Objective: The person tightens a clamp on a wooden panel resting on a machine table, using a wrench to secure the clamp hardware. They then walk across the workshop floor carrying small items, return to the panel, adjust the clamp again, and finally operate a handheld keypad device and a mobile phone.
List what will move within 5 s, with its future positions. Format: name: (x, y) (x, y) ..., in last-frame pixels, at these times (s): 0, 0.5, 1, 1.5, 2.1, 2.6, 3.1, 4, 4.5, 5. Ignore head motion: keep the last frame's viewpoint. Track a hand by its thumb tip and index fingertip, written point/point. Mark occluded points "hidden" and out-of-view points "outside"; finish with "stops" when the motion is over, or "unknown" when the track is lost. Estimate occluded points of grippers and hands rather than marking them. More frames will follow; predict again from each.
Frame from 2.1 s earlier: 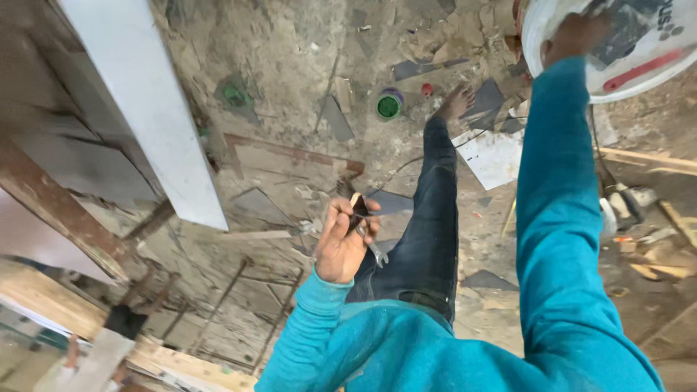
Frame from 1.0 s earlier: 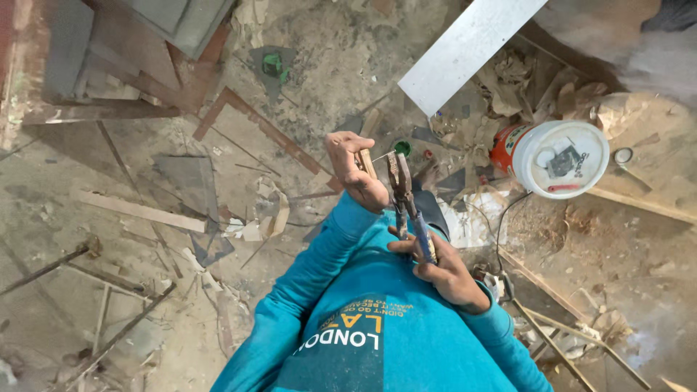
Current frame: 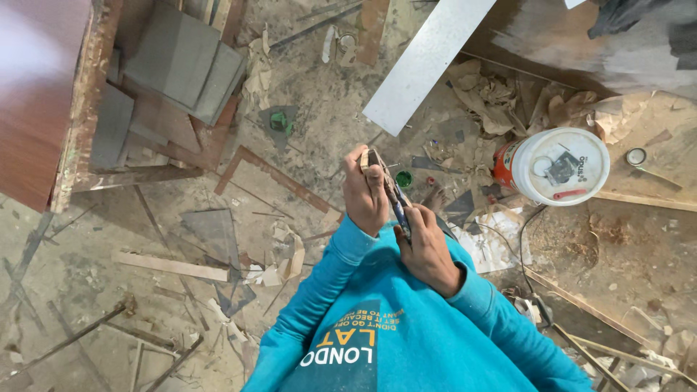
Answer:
blue-handled pliers: (393, 194) (397, 200) (411, 187) (399, 193) (398, 192) (395, 199) (401, 211) (536, 185) (546, 172) hidden
small dark-faced wooden block: (368, 160) (377, 174) (397, 160) hidden hidden hidden hidden (343, 254) (333, 275) (232, 275)
left hand: (373, 171)/(364, 149) (388, 178)/(376, 163) (406, 166)/(384, 144) (372, 153)/(390, 165) (372, 172)/(392, 160) (353, 164)/(388, 166) (377, 169)/(395, 185) (343, 240)/(346, 245) (332, 277)/(334, 267) (230, 278)/(230, 267)
right hand: (396, 229)/(405, 206) (400, 231)/(406, 210) (398, 225)/(401, 205) (407, 224)/(410, 190) (411, 221)/(418, 187) (404, 233)/(415, 199) (403, 250)/(415, 221) (508, 198)/(508, 196) (492, 181)/(515, 175) (285, 277)/(293, 285)

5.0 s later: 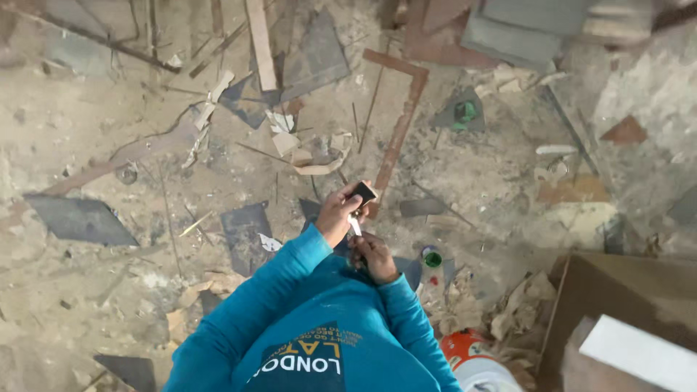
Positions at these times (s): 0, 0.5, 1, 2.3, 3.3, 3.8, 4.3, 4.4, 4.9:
small dark-faced wooden block: (362, 195) outside outside outside outside outside outside outside outside
silver open-ended wrench: (356, 228) (372, 18) outside hidden hidden outside outside outside outside
left hand: (361, 196)/(368, 187) outside outside outside outside outside outside outside outside
right hand: (363, 240)/(354, 247) (369, 31)/(362, 40) outside outside outside outside outside outside outside

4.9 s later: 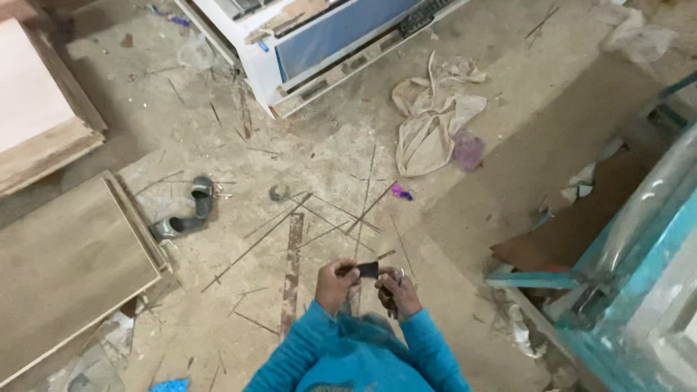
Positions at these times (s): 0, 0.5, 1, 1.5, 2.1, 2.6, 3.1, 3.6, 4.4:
small dark-faced wooden block: (367, 270) (434, 94) outside outside outside hidden hidden hidden hidden
silver open-ended wrench: (395, 290) (454, 103) outside outside outside outside outside outside outside
left hand: (357, 274)/(356, 268) (424, 91)/(422, 91) outside outside outside outside outside outside outside
right hand: (385, 276)/(379, 275) (442, 100)/(445, 100) outside outside outside outside outside outside outside

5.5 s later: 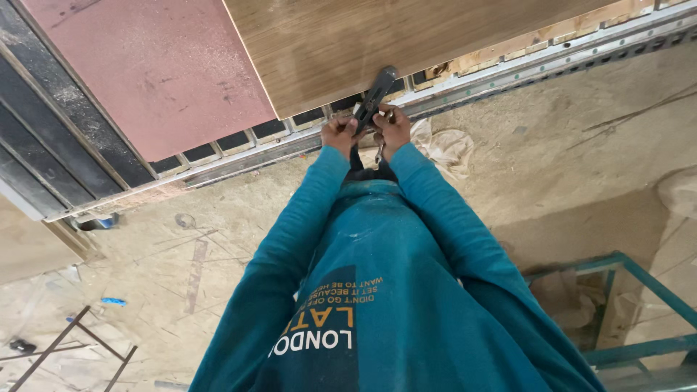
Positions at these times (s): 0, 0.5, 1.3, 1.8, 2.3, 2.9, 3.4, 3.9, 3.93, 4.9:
black slotted metal clamp: (374, 99) (376, 90) (370, 102) (372, 101) (368, 102) (363, 110) (365, 108) (370, 105) (370, 104) (375, 102)
left hand: (355, 119)/(352, 117) (375, 113)/(366, 109) (362, 134)/(347, 119) (363, 130)/(355, 111) (367, 135)/(347, 119) (358, 144)/(343, 128) (360, 123)/(347, 112) (362, 122)/(351, 110) stops

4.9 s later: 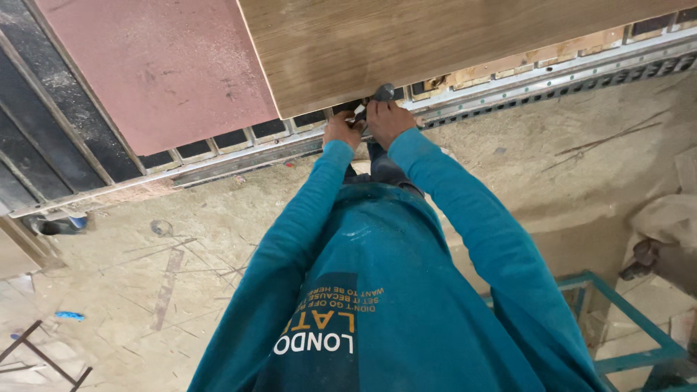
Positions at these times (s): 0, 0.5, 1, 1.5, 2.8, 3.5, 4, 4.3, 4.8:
silver open-ended wrench: hidden (427, 156) (385, 105) (392, 115) (402, 120) (360, 142) (337, 146) (333, 115) (346, 118)
black slotted metal clamp: (374, 105) (371, 109) (368, 113) (371, 108) (365, 118) (353, 127) stops
left hand: (363, 124)/(352, 114) (366, 123)/(355, 116) (366, 123)/(357, 116) (369, 125)/(357, 119) (356, 146)/(359, 147) (322, 157)/(321, 156) (321, 161)/(323, 166) (327, 104)/(318, 107) (323, 83)/(318, 72)
right hand: (372, 118)/(376, 101) (410, 141)/(410, 131) (397, 100)/(397, 100) (396, 130)/(390, 110) (418, 113)/(420, 116) (363, 148)/(350, 153) (346, 149)/(330, 156) (358, 163)/(352, 160) (369, 119)/(354, 110)

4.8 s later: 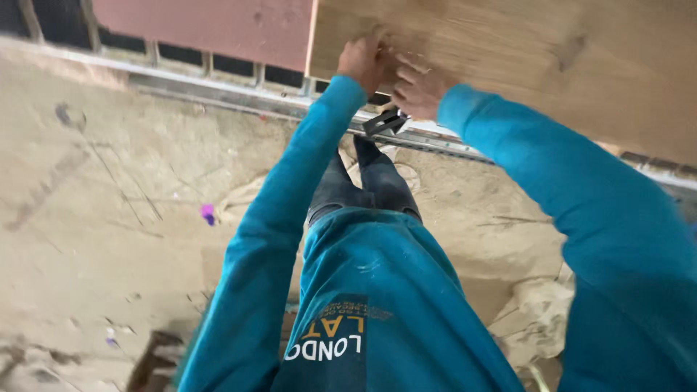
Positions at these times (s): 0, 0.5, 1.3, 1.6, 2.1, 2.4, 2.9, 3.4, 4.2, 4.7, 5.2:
silver open-ended wrench: (390, 100) (405, 117) (458, 277) (468, 306) (600, 301) (674, 325) hidden hidden hidden hidden hidden
left hand: (388, 52)/(387, 38) (306, 159)/(309, 154) (354, 84)/(334, 74) (433, 150)/(419, 141) (656, 242)/(654, 235) outside outside outside outside outside outside
right hand: (411, 112)/(400, 96) (397, 119)/(416, 102) (424, 262)/(419, 268) (474, 298)/(465, 296) (606, 300)/(606, 294) (681, 324)/(677, 320) outside outside outside outside outside

